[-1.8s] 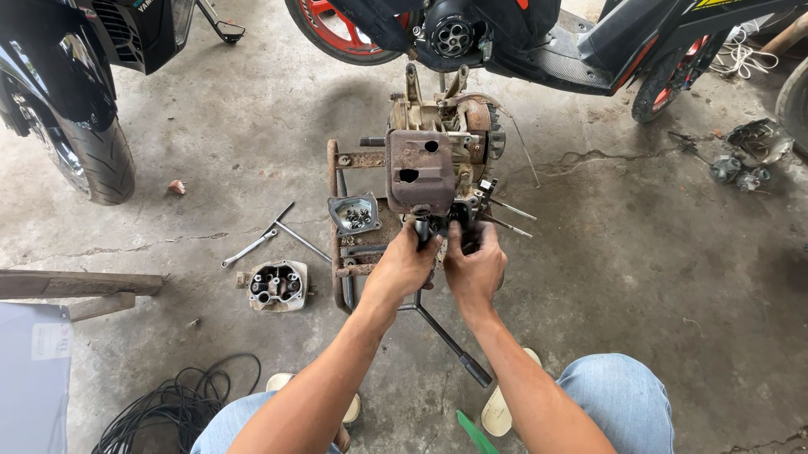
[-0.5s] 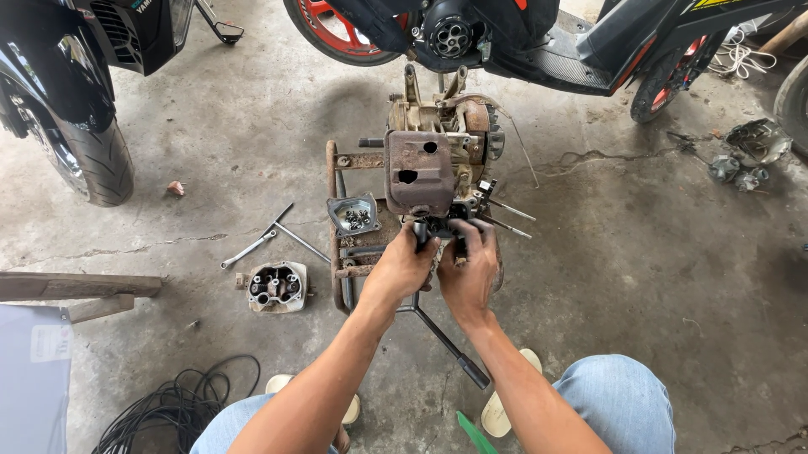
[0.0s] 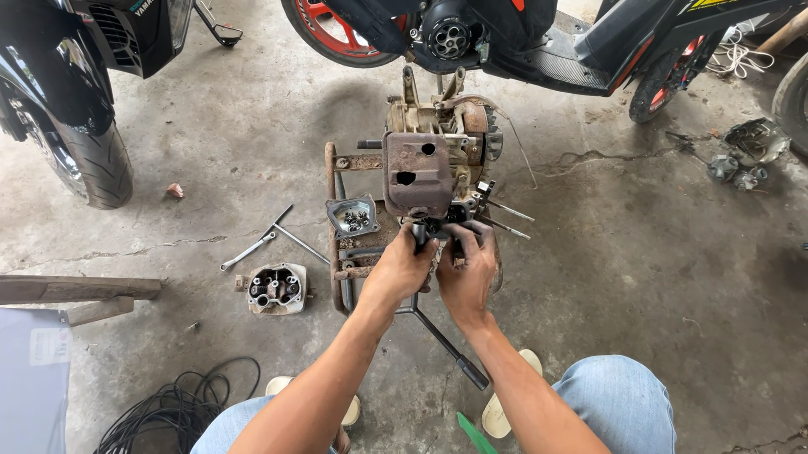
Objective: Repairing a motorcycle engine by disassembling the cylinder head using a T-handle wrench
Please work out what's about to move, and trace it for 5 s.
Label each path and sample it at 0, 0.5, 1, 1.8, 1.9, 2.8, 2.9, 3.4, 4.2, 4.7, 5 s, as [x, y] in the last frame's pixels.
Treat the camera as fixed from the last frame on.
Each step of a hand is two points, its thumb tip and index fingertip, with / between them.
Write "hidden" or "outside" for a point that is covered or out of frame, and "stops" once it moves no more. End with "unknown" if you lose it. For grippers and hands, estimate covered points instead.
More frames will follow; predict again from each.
black Y-shaped socket wrench: [415, 310] [416, 310] [418, 311] [415, 310] [415, 312] [318, 324] [303, 324] [318, 316] [407, 302] [422, 295] [422, 294]
small dark metal engine part: hidden hidden hidden hidden hidden [410, 295] [400, 286] [363, 216] hidden hidden hidden
left hand: [432, 235]/[425, 240] [431, 235]/[423, 239] [432, 237]/[423, 240] [430, 238]/[421, 242] [430, 237]/[421, 242] [316, 243]/[316, 255] [299, 239]/[295, 250] [312, 233]/[308, 244] [425, 245]/[421, 246] [433, 242]/[427, 239] [437, 242]/[430, 238]
right hand: [450, 237]/[445, 225] [449, 240]/[445, 228] [450, 243]/[443, 237] [456, 242]/[448, 233] [457, 243]/[450, 233] [403, 292]/[402, 282] [387, 285]/[389, 276] [357, 221]/[363, 217] [452, 241]/[465, 220] [444, 234]/[456, 216] [449, 236]/[458, 214]

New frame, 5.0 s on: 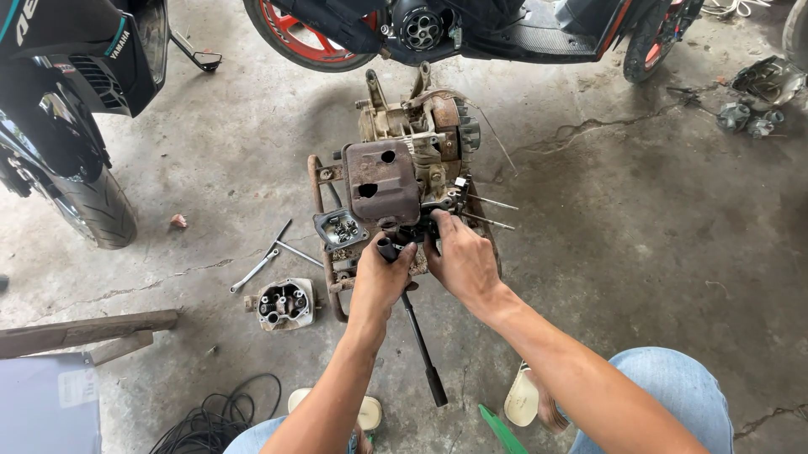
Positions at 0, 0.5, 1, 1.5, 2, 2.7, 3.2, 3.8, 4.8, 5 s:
black Y-shaped socket wrench: [407, 301] [404, 304] [365, 308] [313, 316] [306, 342] [411, 328] [439, 334] [430, 303] [510, 256] [504, 258]
small metal rocker arm: hidden [429, 234] [378, 252] [348, 240] [344, 244] hidden hidden hidden hidden hidden
left hand: [414, 247]/[409, 243] [421, 252]/[415, 245] [365, 249]/[362, 241] [322, 251]/[320, 244] [324, 256]/[323, 243] [387, 255]/[387, 261] [417, 273]/[425, 275] [405, 247]/[411, 244] [398, 229]/[413, 234] [391, 233]/[413, 238]
right hand: [428, 238]/[432, 215] [425, 243]/[441, 225] [387, 260]/[388, 257] [354, 239]/[353, 245] [363, 232]/[361, 234] [413, 320]/[398, 290] [434, 325]/[417, 306] [424, 285]/[402, 277] [502, 247]/[482, 221] [493, 250]/[475, 226]

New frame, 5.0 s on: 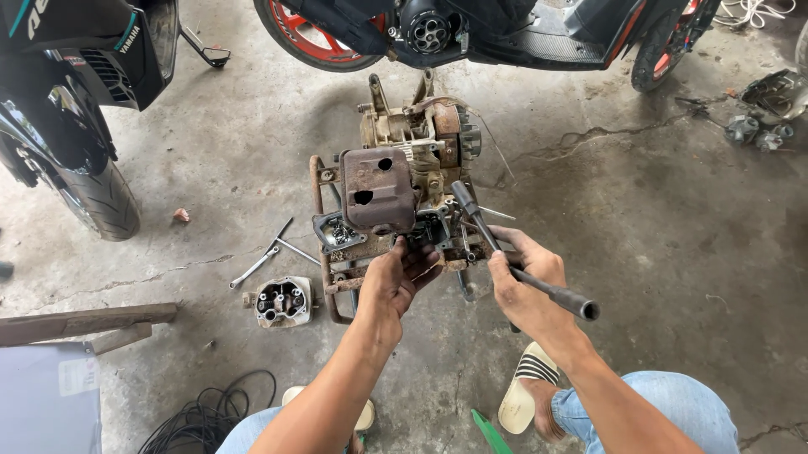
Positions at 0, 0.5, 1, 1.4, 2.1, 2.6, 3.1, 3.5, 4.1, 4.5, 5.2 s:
black Y-shaped socket wrench: [509, 267] [500, 261] [498, 255] [496, 254] [475, 102] [428, 118] [422, 120] stops
left hand: [396, 236]/[418, 242] [397, 244]/[416, 241] [401, 239]/[416, 235] [394, 240]/[415, 242] [412, 236]/[423, 238] [411, 240]/[423, 242] [410, 233]/[422, 242] [413, 233]/[424, 243] [407, 228]/[405, 229] [407, 245]/[411, 226] [408, 263]/[413, 219]
right hand: [498, 259]/[480, 234] [492, 252]/[479, 229] [490, 248]/[476, 224] [488, 247]/[474, 223] [456, 98]/[449, 105] [411, 114]/[427, 119] [401, 95]/[452, 81] [442, 250]/[444, 241] [418, 238]/[421, 229] [416, 235]/[423, 229] [413, 236]/[427, 219]

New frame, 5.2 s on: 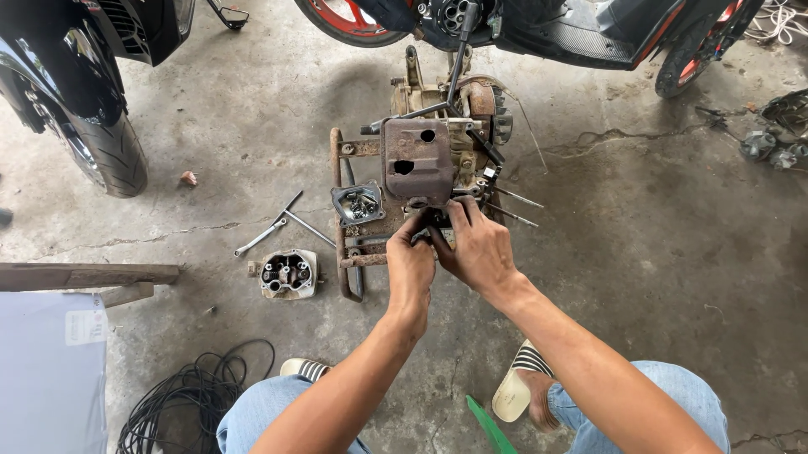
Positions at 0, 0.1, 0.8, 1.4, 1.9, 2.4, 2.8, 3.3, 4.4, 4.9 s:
right hand: [429, 224]/[446, 208] [430, 223]/[443, 213] [436, 228]/[433, 216] [433, 224]/[445, 213] [437, 224]/[446, 216] [438, 221]/[444, 217] [433, 223]/[450, 215] [435, 225]/[449, 216] [445, 227]/[445, 218] [441, 230]/[435, 226]

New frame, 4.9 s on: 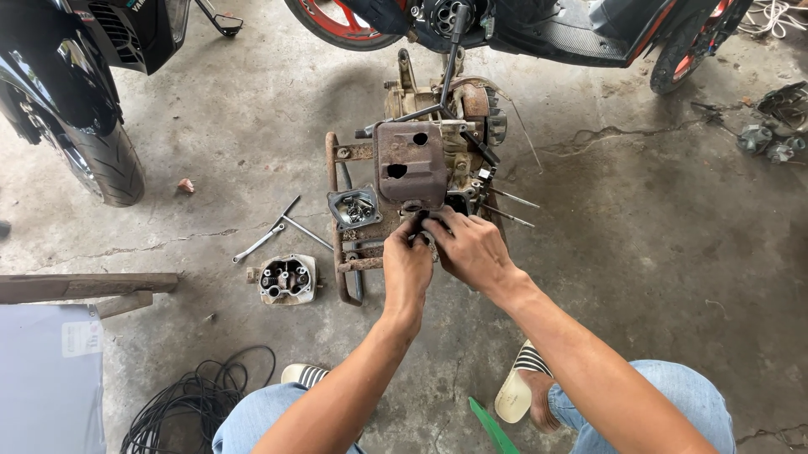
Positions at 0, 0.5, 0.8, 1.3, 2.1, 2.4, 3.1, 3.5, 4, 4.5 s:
right hand: [435, 230]/[429, 226] [431, 233]/[430, 233] [435, 225]/[435, 220] [437, 224]/[438, 217] [435, 229]/[440, 213] [434, 238]/[432, 224] [438, 224]/[436, 220] [437, 230]/[431, 222] [433, 237]/[432, 214] [435, 229]/[436, 219]

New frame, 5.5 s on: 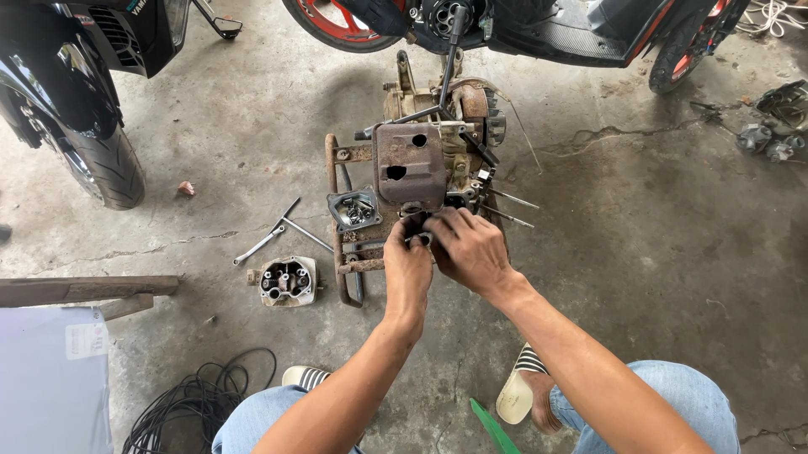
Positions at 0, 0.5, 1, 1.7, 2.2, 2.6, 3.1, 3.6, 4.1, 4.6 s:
left hand: [417, 245]/[428, 220] [417, 245]/[434, 219] [417, 246]/[433, 212] [416, 244]/[433, 215] [417, 244]/[434, 214] [415, 245]/[434, 215] [420, 244]/[434, 218] [425, 231]/[430, 214] stops

